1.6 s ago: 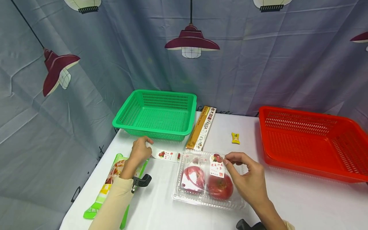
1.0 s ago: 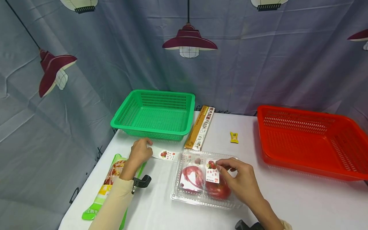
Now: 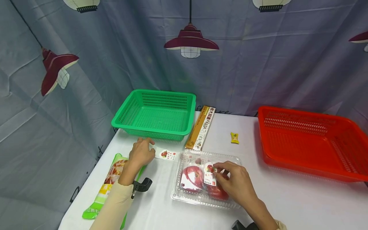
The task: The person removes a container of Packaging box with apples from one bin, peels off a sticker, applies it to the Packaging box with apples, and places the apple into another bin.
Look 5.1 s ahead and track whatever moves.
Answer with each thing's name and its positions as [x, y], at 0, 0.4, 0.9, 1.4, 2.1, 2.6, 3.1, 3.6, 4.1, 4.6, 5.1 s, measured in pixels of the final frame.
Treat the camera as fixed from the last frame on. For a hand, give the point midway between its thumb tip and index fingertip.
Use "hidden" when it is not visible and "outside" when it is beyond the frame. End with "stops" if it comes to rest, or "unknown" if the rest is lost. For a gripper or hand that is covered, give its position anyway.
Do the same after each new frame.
left hand: [157, 146] [161, 148] [175, 162] [188, 160] [188, 163] [188, 162] [188, 167] [189, 167] [189, 167] [189, 167] [188, 164]
right hand: [219, 173] [217, 173] [216, 173] [213, 174] [217, 188] [219, 178] [228, 171] [247, 168] [267, 165] [281, 164] [283, 164]

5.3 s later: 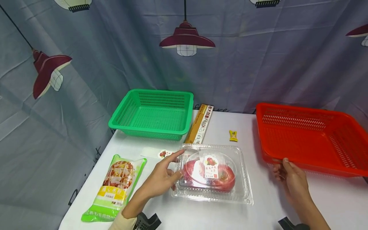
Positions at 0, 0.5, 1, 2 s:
clear plastic box of apples: [212, 173] [218, 166] [227, 161] [236, 157]
white fruit sticker: [211, 167] [216, 160] [225, 154] [235, 149]
left hand: [187, 162] [191, 155] [199, 149] [208, 144]

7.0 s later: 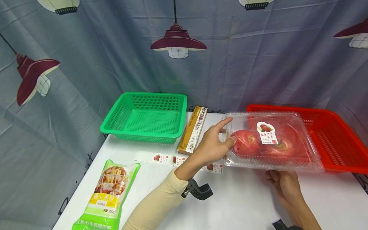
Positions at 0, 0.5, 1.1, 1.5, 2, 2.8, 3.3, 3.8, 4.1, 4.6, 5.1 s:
clear plastic box of apples: [269, 141] [271, 140] [271, 138] [273, 137] [276, 137] [283, 136] [289, 137] [294, 137] [296, 135] [300, 135] [299, 133]
white fruit sticker: [267, 133] [268, 133] [269, 130] [271, 129] [274, 130] [282, 130] [287, 130] [292, 130] [293, 128] [299, 127] [298, 125]
left hand: [238, 128] [240, 127] [242, 126] [243, 124] [246, 124] [254, 123] [259, 123] [264, 123] [266, 122] [271, 121] [274, 120]

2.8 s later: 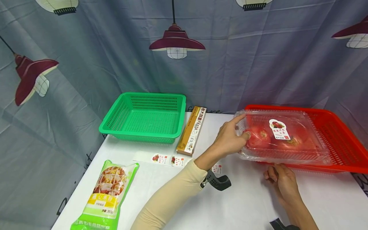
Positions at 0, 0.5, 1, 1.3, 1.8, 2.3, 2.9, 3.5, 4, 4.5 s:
clear plastic box of apples: [281, 136] [287, 137] [292, 136] [293, 135] [297, 135] [296, 133] [299, 133] [304, 136] [302, 137] [297, 138]
white fruit sticker: [279, 130] [284, 130] [290, 130] [291, 128] [296, 127] [296, 125] [299, 127] [305, 130] [304, 132] [300, 133]
left hand: [252, 123] [257, 123] [262, 123] [264, 122] [269, 121] [272, 120] [276, 121] [284, 123] [285, 126] [282, 128]

